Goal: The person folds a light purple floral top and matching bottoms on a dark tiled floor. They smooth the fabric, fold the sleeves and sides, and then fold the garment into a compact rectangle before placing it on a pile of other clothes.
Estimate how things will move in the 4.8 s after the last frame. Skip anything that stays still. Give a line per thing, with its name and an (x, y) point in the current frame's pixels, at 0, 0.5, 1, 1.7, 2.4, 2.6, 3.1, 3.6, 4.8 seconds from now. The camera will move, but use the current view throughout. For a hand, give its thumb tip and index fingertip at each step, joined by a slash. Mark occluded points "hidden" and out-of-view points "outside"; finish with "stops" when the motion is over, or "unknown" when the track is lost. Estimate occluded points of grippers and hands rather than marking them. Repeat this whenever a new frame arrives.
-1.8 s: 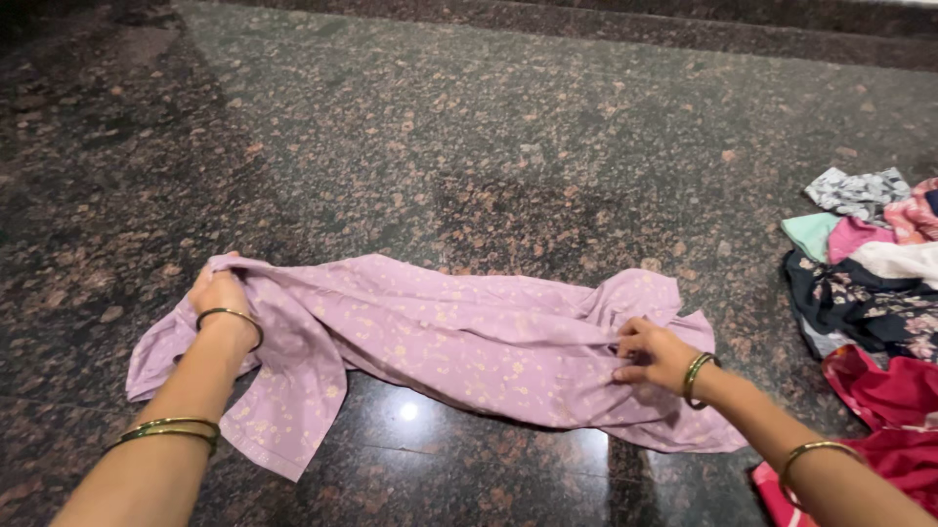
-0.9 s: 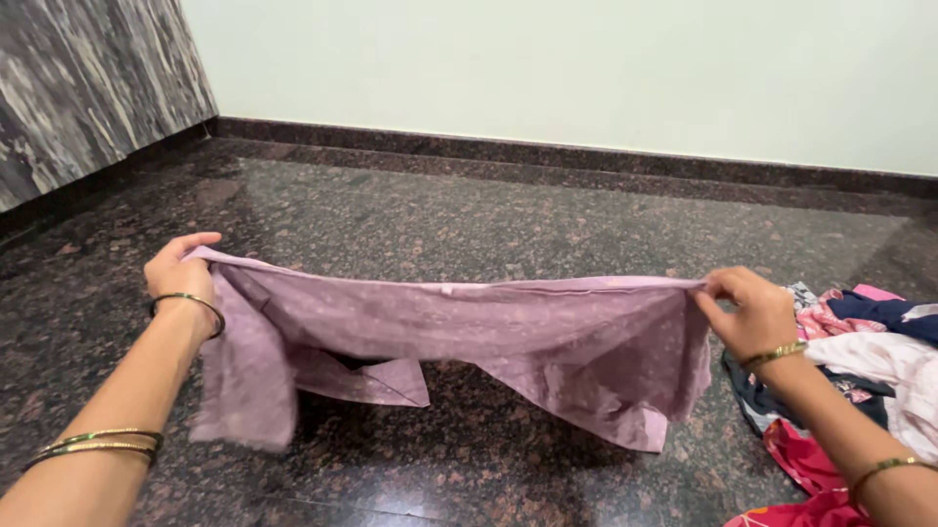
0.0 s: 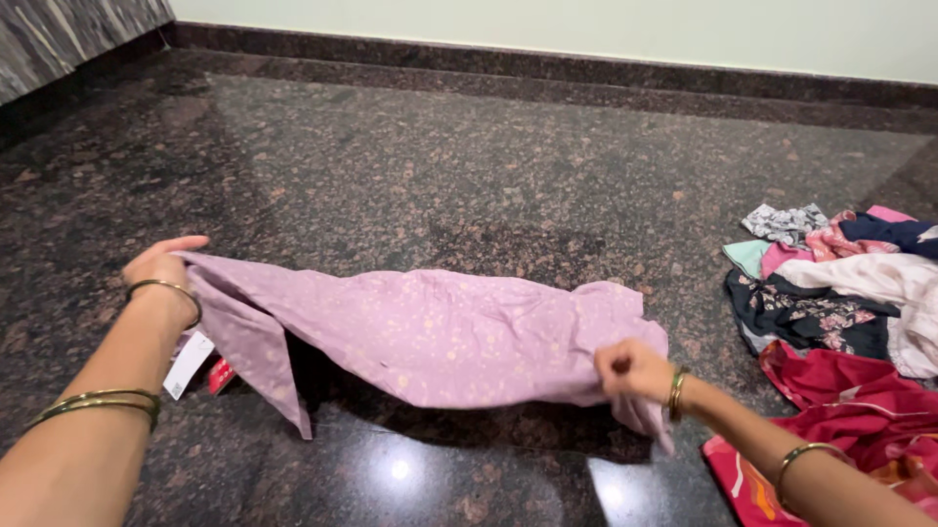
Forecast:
light purple floral top: (425, 334) (421, 318) (433, 246) (433, 310) (423, 314) (416, 327) (421, 328) (438, 325) (430, 330)
left hand: (167, 254)/(192, 239) (129, 244)/(149, 226) (167, 260)/(173, 248) (518, 424)/(522, 391) (541, 432)/(557, 417) (572, 440)/(580, 427) (558, 429)/(569, 419) (596, 456)/(603, 443) (653, 421)/(646, 415)
right hand: (610, 387)/(622, 383) (637, 337)/(645, 332) (635, 326)/(629, 321) (596, 356)/(595, 349) (663, 426)/(645, 411) (661, 404)/(654, 386) (682, 448)/(680, 434) (674, 431)/(679, 421) (680, 441)/(694, 439)

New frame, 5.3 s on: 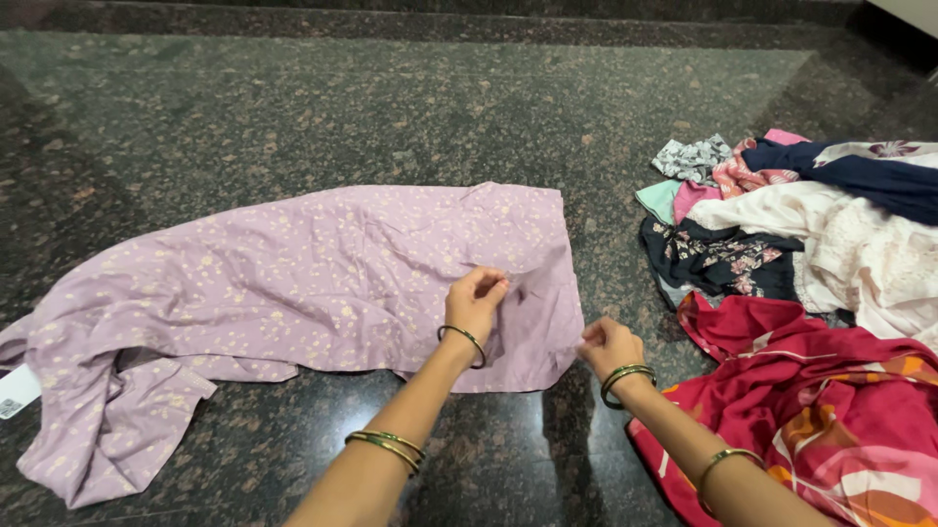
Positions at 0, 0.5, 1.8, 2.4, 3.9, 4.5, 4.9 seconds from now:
light purple floral top: (319, 285) (313, 280) (208, 302) (297, 254) (229, 93) (280, 192) (277, 112)
left hand: (504, 288)/(503, 284) (511, 279)/(511, 274) (391, 264)/(412, 242) (268, 284)/(253, 270) outside outside outside
right hand: (578, 344)/(589, 347) (554, 319)/(558, 301) (525, 108)/(534, 88) outside outside outside (727, 139)/(720, 144)

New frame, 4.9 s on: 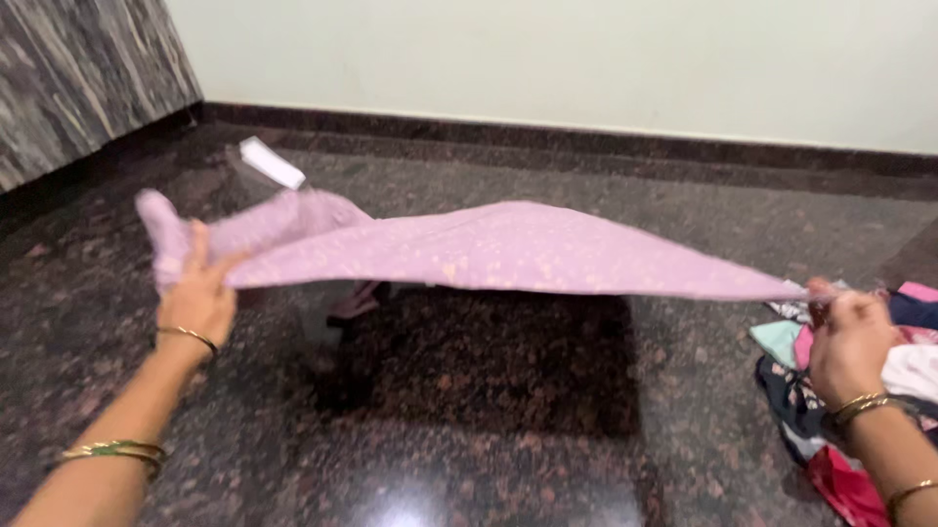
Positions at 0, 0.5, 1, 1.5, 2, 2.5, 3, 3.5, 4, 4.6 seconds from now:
light purple floral top: (462, 252) (470, 383) (474, 416) (469, 416) (504, 427) (503, 442) (510, 399) (499, 401) (506, 417) (524, 424)
left hand: (226, 287)/(246, 255) (258, 477)/(279, 439) (274, 520)/(283, 483) outside/(270, 520) outside/(441, 523) outside (266, 498)/(228, 517) (226, 445)/(237, 423) outside outside
right hand: (842, 294)/(835, 298) (764, 484)/(764, 480) (745, 502)/(748, 508) outside outside outside (520, 471)/(507, 446) (479, 489)/(479, 440) (482, 497)/(482, 449) (478, 511)/(477, 459)

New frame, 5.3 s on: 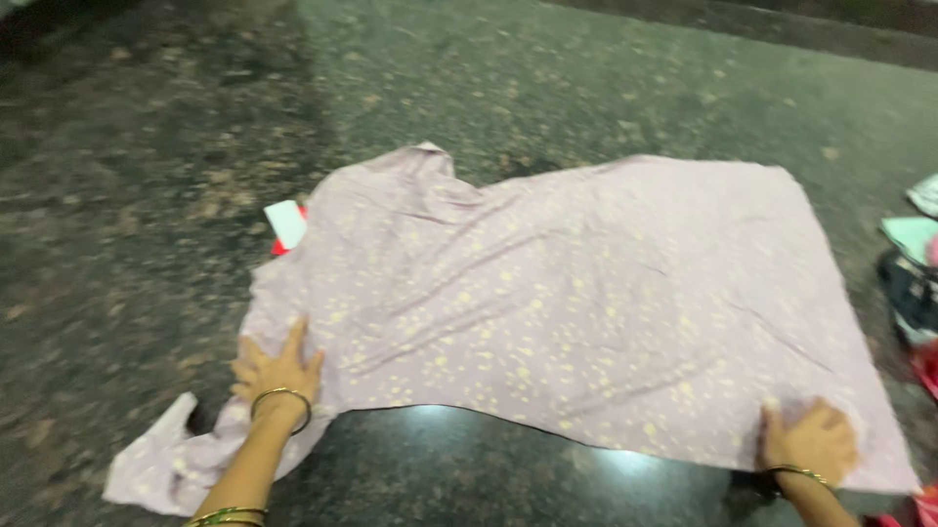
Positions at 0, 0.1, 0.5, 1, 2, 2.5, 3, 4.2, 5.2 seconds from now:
light purple floral top: (550, 307) (549, 311) (549, 316) (574, 327) (563, 281) (568, 272) (550, 302) (542, 290) (547, 275)
left hand: (320, 355)/(297, 321) (325, 357)/(296, 326) (284, 399)/(297, 364) (320, 334)/(305, 310) (419, 178)/(418, 171) (411, 209)/(389, 183) (410, 253)/(394, 226) (566, 193)/(565, 189) (556, 183)/(549, 171)
right hand: (762, 398)/(818, 403) (816, 427)/(937, 469) (855, 444)/(915, 467) (708, 342)/(718, 324) (509, 298)/(504, 267) (510, 292)/(504, 263) (659, 353)/(644, 335) (618, 219)/(624, 208) (681, 232)/(687, 201)

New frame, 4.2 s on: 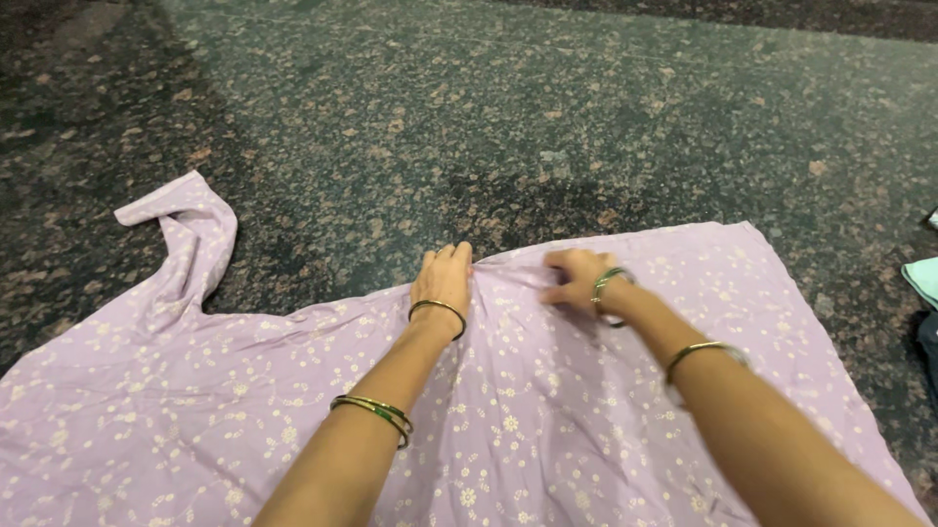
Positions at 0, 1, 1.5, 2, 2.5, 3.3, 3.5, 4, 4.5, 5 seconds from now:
light purple floral top: (432, 425) (430, 416) (452, 408) (405, 421) (452, 437) (450, 482) (448, 479) (453, 498) (479, 497) (458, 495)
left hand: (466, 270)/(465, 262) (446, 260)/(434, 242) (333, 354)/(337, 309) (212, 304)/(239, 289) (199, 335)/(226, 310) (271, 425)/(281, 402) (447, 432)/(453, 386) (476, 496)/(505, 439) (567, 429)/(564, 423) (541, 474)/(541, 457)
right hand: (545, 302)/(555, 281) (633, 333)/(643, 281) (638, 289)/(632, 268) (520, 306)/(510, 272) (782, 279)/(773, 274) (808, 405)/(814, 395) (793, 362)/(893, 365) (801, 370)/(824, 364) (628, 407)/(601, 401) (822, 371)/(894, 372)

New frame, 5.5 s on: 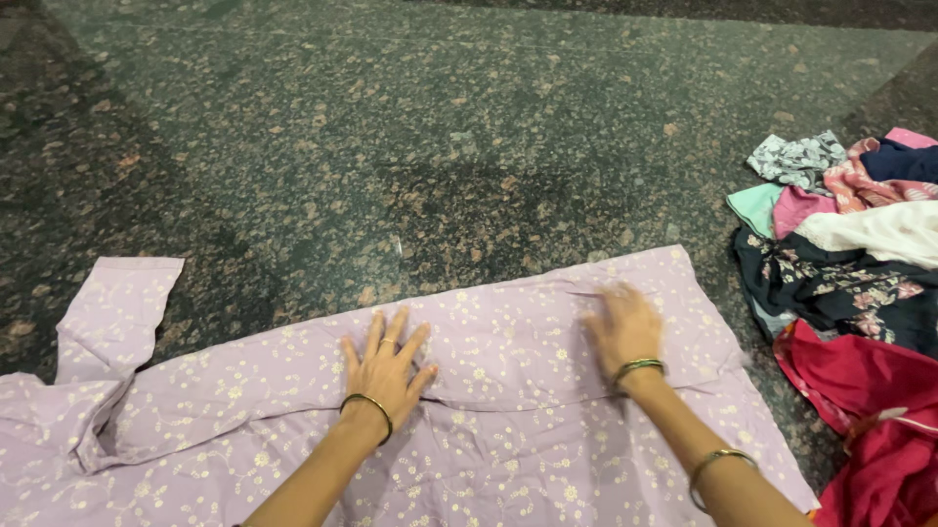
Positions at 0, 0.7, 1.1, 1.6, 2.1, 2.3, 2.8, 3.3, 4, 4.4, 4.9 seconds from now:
light purple floral top: (388, 432) (386, 429) (354, 437) (278, 480) (283, 480) (319, 462) (282, 486) (246, 526) (337, 492) (350, 481) (350, 474)
left hand: (432, 366)/(426, 328) (278, 395)/(264, 350) (82, 492)/(51, 453) outside/(37, 455) (76, 439)/(55, 385) (66, 454)/(35, 391) (45, 475)/(76, 435) outside/(35, 475) (11, 513)/(31, 470) (14, 481)/(17, 470) (20, 453)/(14, 422)
right hand: (588, 317)/(601, 287) (553, 289)/(561, 250) (267, 365)/(237, 343) (56, 477)/(60, 466) outside (135, 499)/(174, 434) outside outside (263, 405)/(293, 375) (312, 388)/(308, 358) (323, 406)/(312, 372)

